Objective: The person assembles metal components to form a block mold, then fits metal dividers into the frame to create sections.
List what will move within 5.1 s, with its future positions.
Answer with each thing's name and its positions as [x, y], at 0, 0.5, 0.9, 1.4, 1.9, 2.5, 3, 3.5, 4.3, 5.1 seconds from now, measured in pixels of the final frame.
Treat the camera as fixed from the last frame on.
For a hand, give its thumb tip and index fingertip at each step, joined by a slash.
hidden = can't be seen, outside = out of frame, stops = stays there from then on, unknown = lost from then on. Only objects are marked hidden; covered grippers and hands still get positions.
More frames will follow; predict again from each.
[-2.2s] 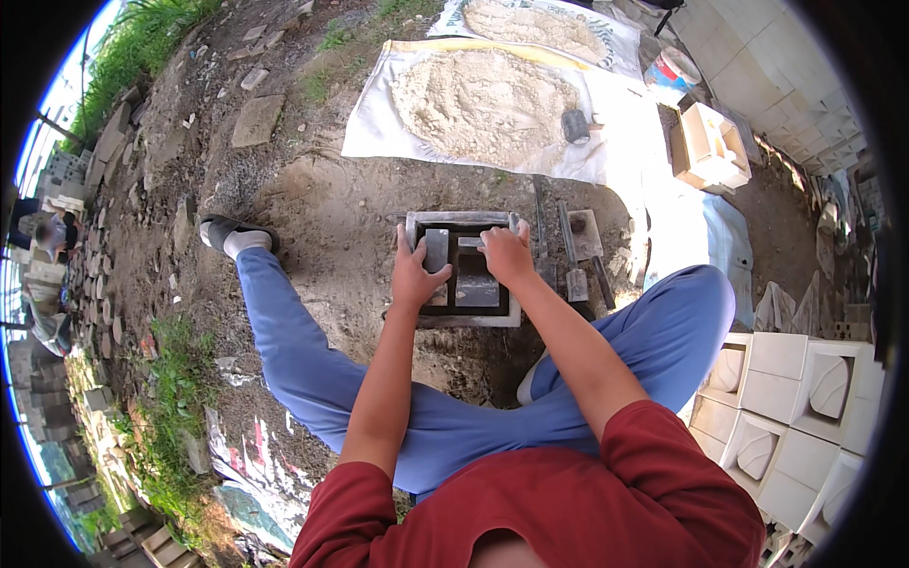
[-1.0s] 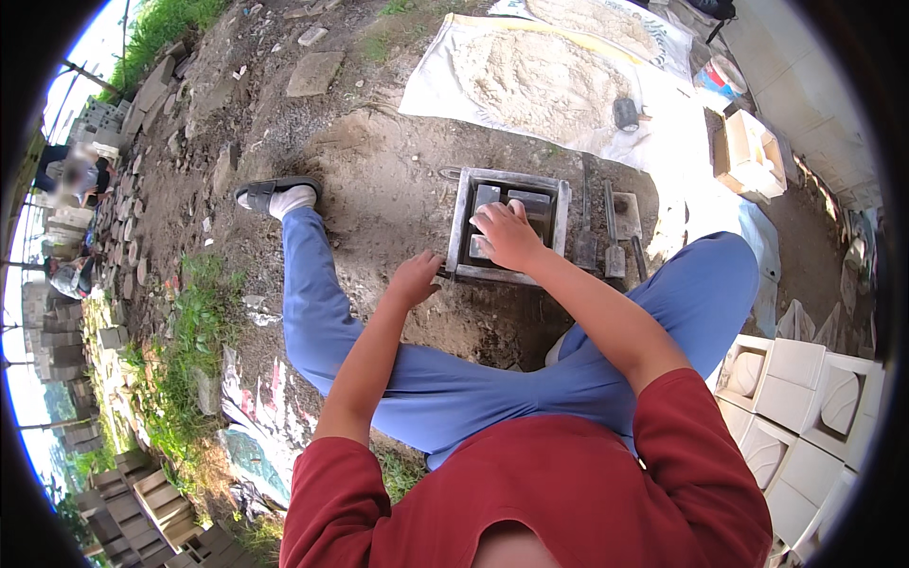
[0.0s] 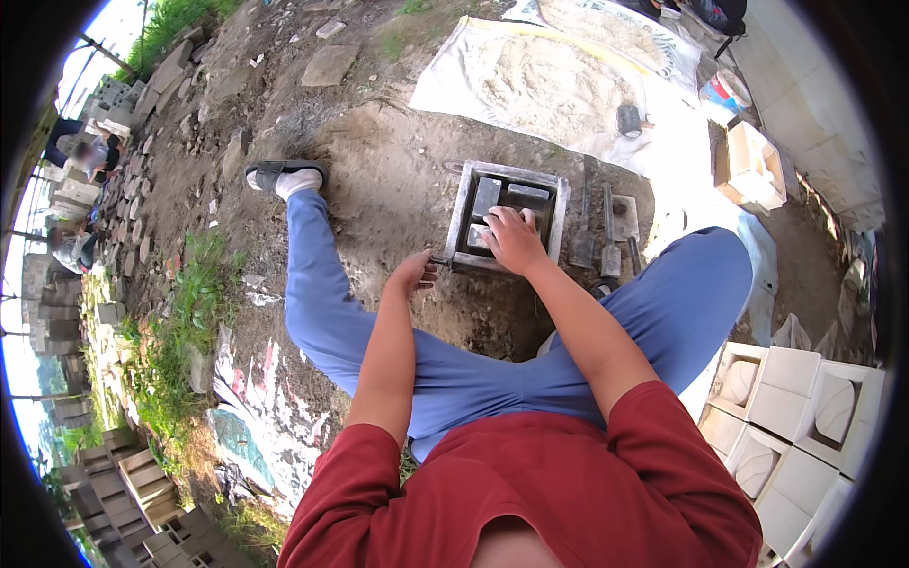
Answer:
left hand: [430, 248]/[436, 261] [432, 275]/[433, 252] [430, 263]/[422, 256] [431, 257]/[436, 256] [436, 269]/[437, 254] [430, 260]/[430, 266] [430, 251]/[438, 254] [440, 264]/[437, 264] [437, 275]/[432, 263] [439, 272]/[432, 262]
right hand: [486, 235]/[488, 220] [483, 243]/[486, 226] [490, 243]/[494, 226] [487, 243]/[491, 225] [488, 244]/[492, 226] [485, 244]/[491, 226] [480, 267]/[487, 224] [492, 269]/[489, 223] [489, 265]/[496, 219] [536, 211]/[561, 186]

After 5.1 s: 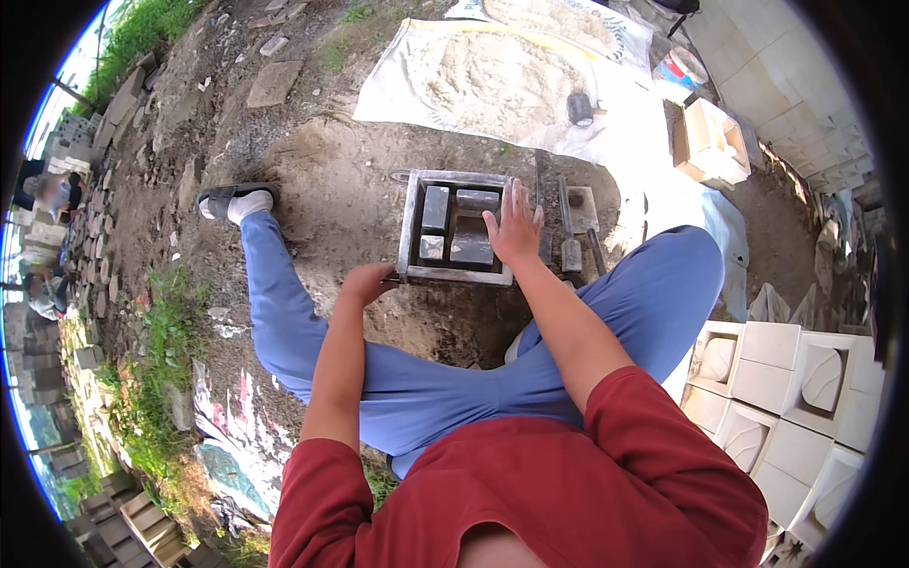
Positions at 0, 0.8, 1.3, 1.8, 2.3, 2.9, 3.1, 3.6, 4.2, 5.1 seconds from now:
square metal mold frame: [457, 227] [457, 227] [457, 227] [461, 227] [452, 233] [436, 235] [431, 235] [442, 234] [449, 234] [460, 237]
left hand: [396, 285]/[388, 275] [396, 288]/[385, 274] [379, 263]/[380, 261] [406, 226]/[408, 234] [394, 221]/[399, 226] [389, 243]/[380, 251] [368, 267]/[374, 268] [386, 267]/[400, 270] [388, 266]/[399, 282] [393, 270]/[397, 281]
right hand: [487, 213]/[511, 184] [533, 227]/[555, 228] [515, 212]/[509, 220] [523, 218]/[503, 232] [518, 202]/[509, 200] [533, 211]/[528, 204] [521, 171]/[516, 165] [497, 186]/[496, 179] [501, 187]/[502, 181] [516, 177]/[520, 171]

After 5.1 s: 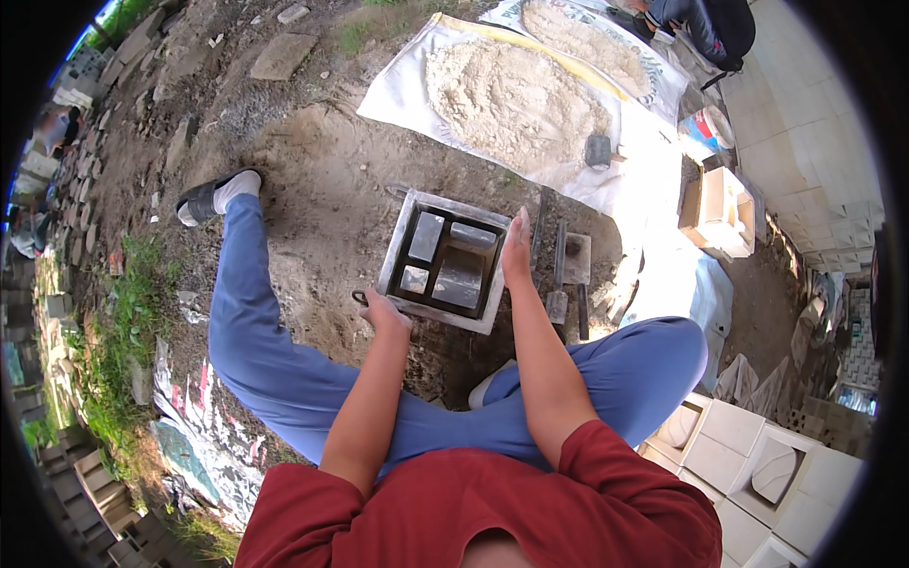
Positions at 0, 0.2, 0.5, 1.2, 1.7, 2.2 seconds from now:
square metal mold frame: [446, 261] [455, 260] [446, 260] [458, 256] [456, 251] [456, 238]
left hand: [370, 285]/[373, 295] [375, 288]/[366, 308] [383, 241]/[380, 243] [400, 233]/[393, 248] [395, 229]/[388, 245] [383, 224]/[377, 238]
right hand: [518, 216]/[524, 206] [525, 213]/[532, 204] [510, 241]/[513, 251] [517, 240]/[515, 254] [520, 231]/[519, 248] [525, 208]/[525, 230]

